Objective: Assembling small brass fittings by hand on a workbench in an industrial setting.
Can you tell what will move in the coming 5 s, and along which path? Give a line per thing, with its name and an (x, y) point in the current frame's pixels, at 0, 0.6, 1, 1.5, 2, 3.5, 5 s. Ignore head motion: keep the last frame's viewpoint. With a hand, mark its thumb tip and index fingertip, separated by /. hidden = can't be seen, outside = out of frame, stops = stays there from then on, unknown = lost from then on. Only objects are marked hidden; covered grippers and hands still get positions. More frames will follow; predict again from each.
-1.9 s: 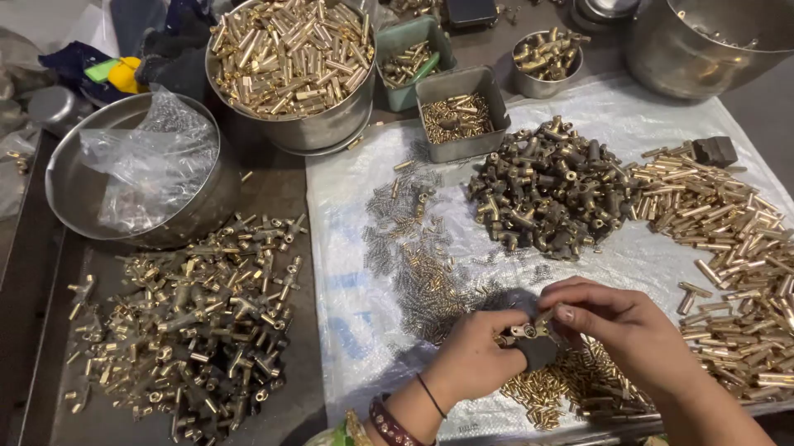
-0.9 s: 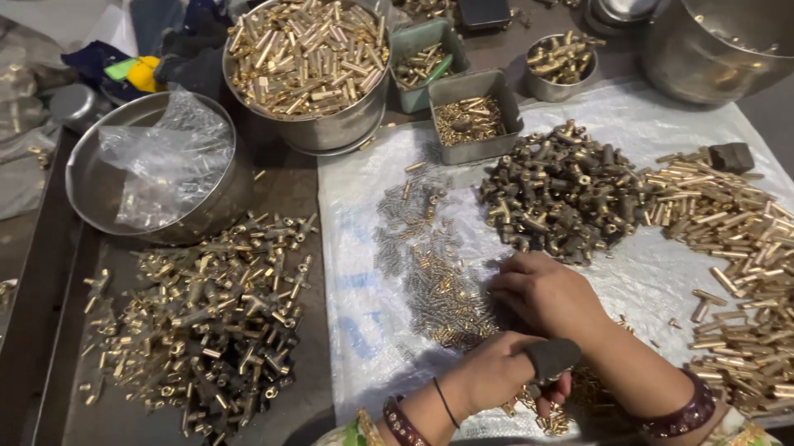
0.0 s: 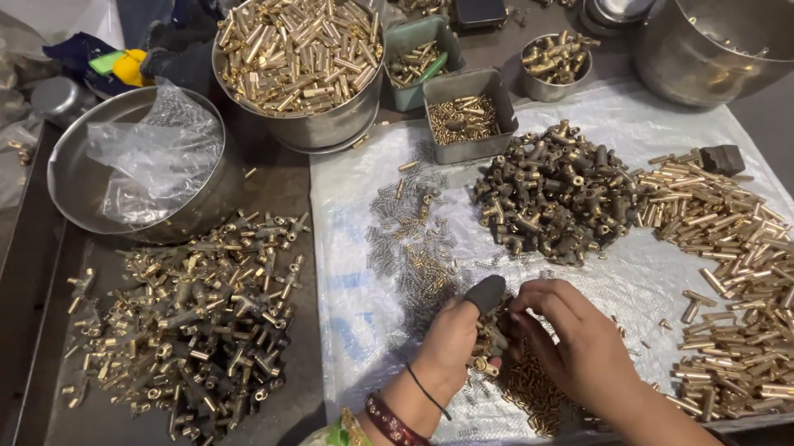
first bunch of brass T-fittings: (488, 342) (477, 316) (437, 293) (382, 263) hidden hidden hidden
left hand: (484, 293)/(510, 308) (463, 264)/(498, 288) (401, 250)/(435, 251) (347, 233)/(387, 232) (226, 280)/(204, 253) (516, 347)/(516, 331) (504, 339)/(526, 315)
right hand: (520, 325)/(520, 306) (515, 328)/(517, 317) (479, 361)/(464, 340) (604, 349)/(599, 320) (624, 255)/(624, 228) (554, 309)/(557, 289) (549, 337)/(553, 322)

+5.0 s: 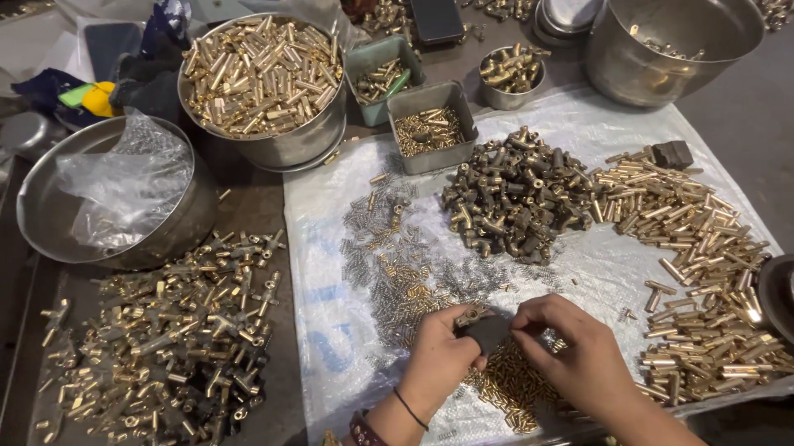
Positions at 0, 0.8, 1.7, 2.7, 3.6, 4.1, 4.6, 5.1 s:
second bunch of brass T-fittings: (473, 318) (489, 332) (500, 334) (477, 343) (471, 351) (475, 342) (478, 330) (475, 320)
left hand: (480, 344)/(498, 319) (497, 349)/(508, 323) (497, 361)/(504, 349) (479, 313)/(494, 340) (466, 321)/(477, 325) (473, 306)/(479, 339) (484, 351)/(494, 304) (480, 348)/(502, 318)
right hand: (520, 338)/(522, 324) (566, 309)/(557, 277) (527, 320)/(521, 310) (514, 299)/(513, 286) (493, 342)/(495, 324) (570, 237)/(574, 221) (534, 290)/(537, 266) (558, 326)/(561, 304)

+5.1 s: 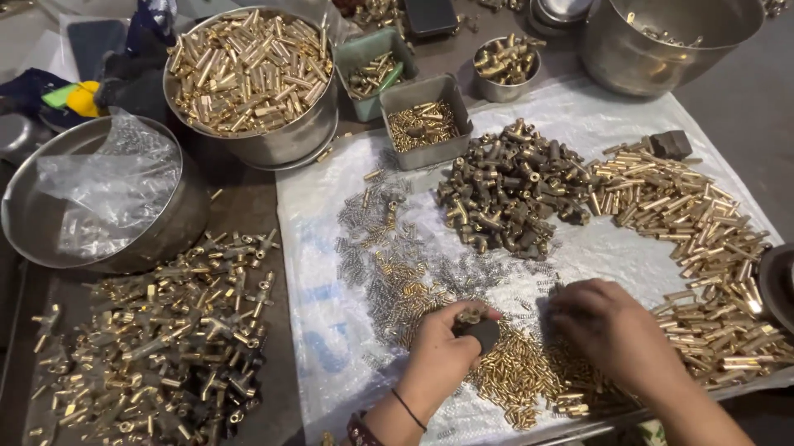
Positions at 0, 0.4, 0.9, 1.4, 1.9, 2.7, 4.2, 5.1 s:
second bunch of brass T-fittings: (470, 318) (472, 316) (479, 333) (473, 318) (493, 337) (478, 357) (485, 365) (488, 338)
brass T-fitting with dark body: (610, 284) (610, 284) (610, 284) (610, 284) (610, 284) hidden (592, 293) hidden
left hand: (475, 346)/(497, 315) (479, 344)/(500, 320) (492, 359)/(507, 333) (483, 341)/(503, 318) (497, 363)/(511, 341) (486, 319)/(502, 351) (493, 332)/(510, 347) (503, 356)/(522, 315)
right hand: (553, 322)/(557, 300) (523, 308)/(524, 291) (499, 331)/(492, 316) (623, 310)/(628, 301) (534, 340)/(522, 322) (558, 309)/(552, 296) (580, 299)/(584, 282) (537, 311)/(537, 294)

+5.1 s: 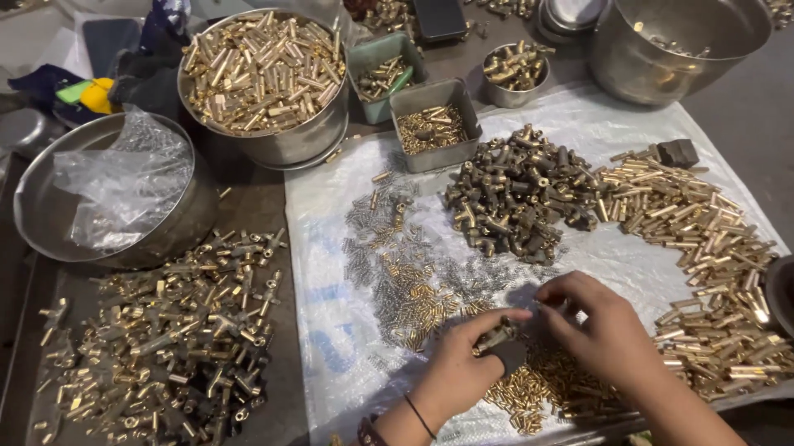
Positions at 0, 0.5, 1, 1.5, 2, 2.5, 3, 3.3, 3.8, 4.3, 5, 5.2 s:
second bunch of brass T-fittings: (495, 337) (497, 331) (501, 331) (499, 341) (500, 349) (494, 349) (496, 367) (485, 354) (473, 350) (477, 347) (476, 352) (478, 357)
left hand: (510, 355)/(529, 315) (502, 353)/(498, 315) (511, 347)/(512, 324) (512, 359)/(529, 342) (512, 369)/(521, 352) (511, 366)/(517, 349) (513, 338)/(532, 344) (492, 313)/(506, 340) (475, 304)/(494, 335) (479, 303)/(502, 336) (474, 301)/(496, 330) (480, 311)/(503, 331)
right hand: (543, 312)/(544, 295) (539, 327)/(532, 315) (600, 285)/(590, 265) (564, 306)/(573, 289) (537, 333)/(523, 319) (528, 345)/(518, 324) (527, 357)/(524, 315) (644, 292)/(641, 276) (631, 324)/(626, 304) (618, 318)/(617, 305) (505, 342)/(503, 324) (505, 345)/(504, 328)

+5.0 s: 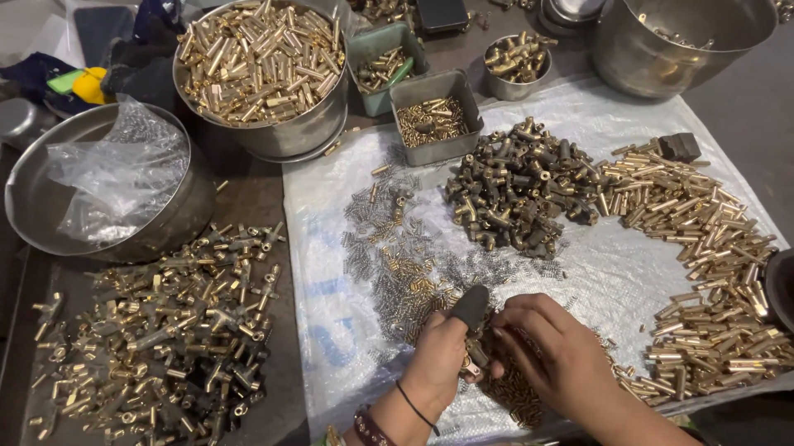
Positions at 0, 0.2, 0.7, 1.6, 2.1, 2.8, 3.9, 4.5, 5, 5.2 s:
second bunch of brass T-fittings: (475, 349) (477, 354) (486, 311) (479, 319) (467, 304) (483, 329) (494, 328) (502, 342) stops
left hand: (473, 298)/(496, 327) (480, 308)/(502, 327) (496, 321)/(512, 318) (500, 329)/(509, 306) (487, 310)/(492, 277) (512, 345)/(511, 319) (515, 341)/(524, 324) (521, 359)/(520, 332) (522, 363)/(521, 345) (514, 367)/(518, 353)
right hand: (504, 339)/(502, 321) (504, 342)/(504, 325) (522, 274)/(523, 254) (543, 287)/(542, 258) (522, 315)/(532, 303) (520, 332)/(515, 311) (632, 294)/(633, 278) (547, 317)/(536, 303) (538, 339)/(527, 323) (530, 341)/(526, 325)

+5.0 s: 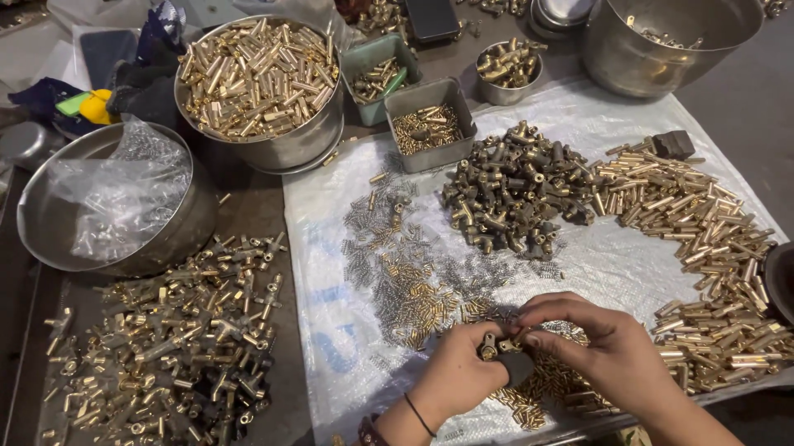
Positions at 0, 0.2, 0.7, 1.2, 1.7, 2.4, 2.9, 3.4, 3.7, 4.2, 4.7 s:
second bunch of brass T-fittings: (498, 347) (498, 347) (497, 345) (496, 356) (466, 333) (459, 337) (457, 347) (458, 335) hidden hidden hidden
small brass T-fitting: hidden hidden hidden hidden hidden hidden hidden hidden hidden (562, 252) (470, 318)
left hand: (521, 365)/(520, 348) (514, 370)/(517, 355) (514, 367)/(524, 346) (501, 339)/(516, 339) (461, 301)/(483, 303) (448, 292)/(477, 309) (445, 303)/(460, 304) (452, 300)/(477, 310) (225, 293)/(213, 267) (489, 336)/(507, 295) (482, 341)/(489, 313)
right hand: (536, 342)/(525, 326) (528, 344)/(524, 328) (530, 332)/(525, 323) (523, 343)/(513, 317) (529, 332)/(524, 313) (512, 309)/(515, 298) (492, 326)/(487, 308) (498, 323)/(502, 311) (568, 271)/(568, 258) (581, 253)/(574, 239) (529, 280)/(529, 271)

